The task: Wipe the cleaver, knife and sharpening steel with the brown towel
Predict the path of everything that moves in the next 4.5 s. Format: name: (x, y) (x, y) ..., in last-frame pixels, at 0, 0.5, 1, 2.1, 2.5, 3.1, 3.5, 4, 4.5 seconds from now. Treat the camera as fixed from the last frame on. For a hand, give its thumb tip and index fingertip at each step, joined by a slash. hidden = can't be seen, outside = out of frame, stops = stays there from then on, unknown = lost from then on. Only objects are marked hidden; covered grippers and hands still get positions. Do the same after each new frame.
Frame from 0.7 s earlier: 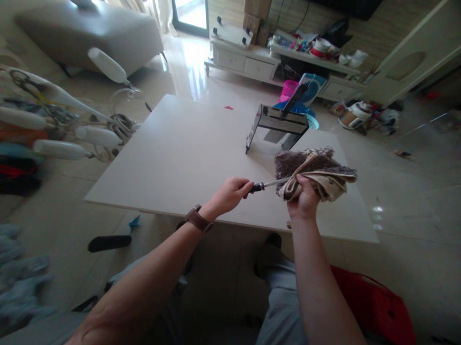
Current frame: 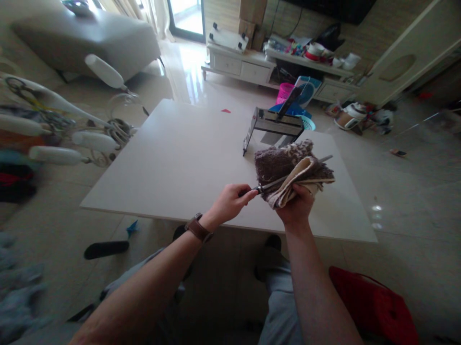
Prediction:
black-handled sharpening steel: (264, 188) (263, 188) (260, 187) (252, 182) (258, 181) (261, 182) (264, 185) (263, 186) (261, 188)
brown towel: (292, 172) (289, 173) (307, 174) (317, 177) (300, 176) (282, 175) (282, 175) (295, 174) (280, 174)
left hand: (258, 191)/(251, 203) (257, 192)/(246, 203) (251, 192)/(244, 199) (239, 187)/(235, 185) (247, 186)/(240, 185) (253, 188)/(247, 189) (257, 191)/(252, 193) (258, 191)/(251, 200) (259, 187)/(255, 198)
right hand: (292, 185)/(294, 172) (279, 179)/(284, 174) (299, 176)/(301, 175) (312, 178)/(313, 176) (296, 177)/(298, 176) (267, 181)/(272, 180) (266, 182)/(274, 182) (279, 178)/(288, 177) (266, 182)/(272, 179)

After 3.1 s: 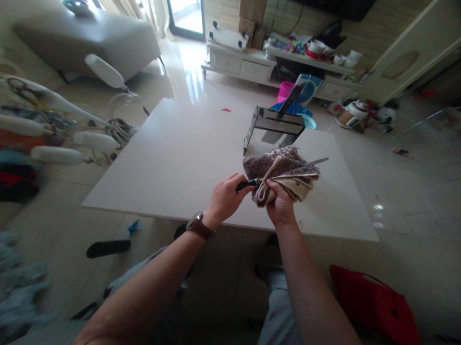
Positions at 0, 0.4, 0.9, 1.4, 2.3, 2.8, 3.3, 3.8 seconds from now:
brown towel: (282, 173) (282, 174) (295, 173) (280, 173) (278, 173) (287, 175) (281, 174) (279, 175)
left hand: (253, 187)/(247, 188) (257, 189)/(252, 191) (258, 190)/(251, 199) (259, 186)/(255, 197) (258, 184)/(253, 198) (258, 190)/(252, 200) (259, 190)/(253, 199) (256, 194)/(250, 196)
right hand: (267, 179)/(272, 178) (266, 180)/(274, 181) (278, 177)/(288, 175) (266, 181)/(272, 178) (259, 184)/(265, 182) (273, 178)/(280, 177) (265, 180)/(273, 180) (264, 181)/(271, 181)

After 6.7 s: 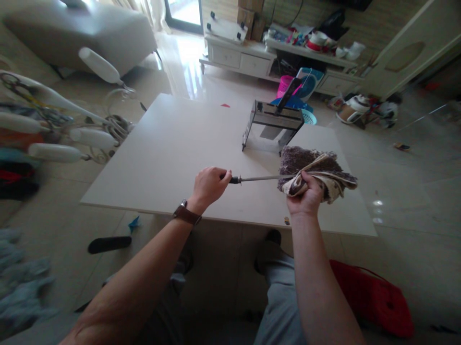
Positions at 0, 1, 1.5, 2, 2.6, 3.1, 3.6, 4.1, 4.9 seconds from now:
black-handled sharpening steel: (247, 179) (260, 179) stops
brown towel: (314, 172) (281, 169) (286, 169) (277, 167) (288, 169) (282, 168) (299, 168) (287, 169) (281, 170)
left hand: (231, 171)/(226, 186) (250, 188)/(248, 192) (251, 188)/(246, 195) (251, 185)/(247, 196) (251, 186)/(248, 189) (252, 187)/(251, 188) (244, 182)/(243, 185) (249, 184)/(248, 189) (250, 184)/(249, 191)
right hand: (301, 169)/(305, 173) (270, 174)/(274, 172) (272, 172)/(282, 174) (261, 176)/(268, 178) (270, 172)/(278, 174) (264, 173)/(272, 171) (282, 167)/(290, 169) (270, 172)/(277, 172) (265, 172)/(272, 174)

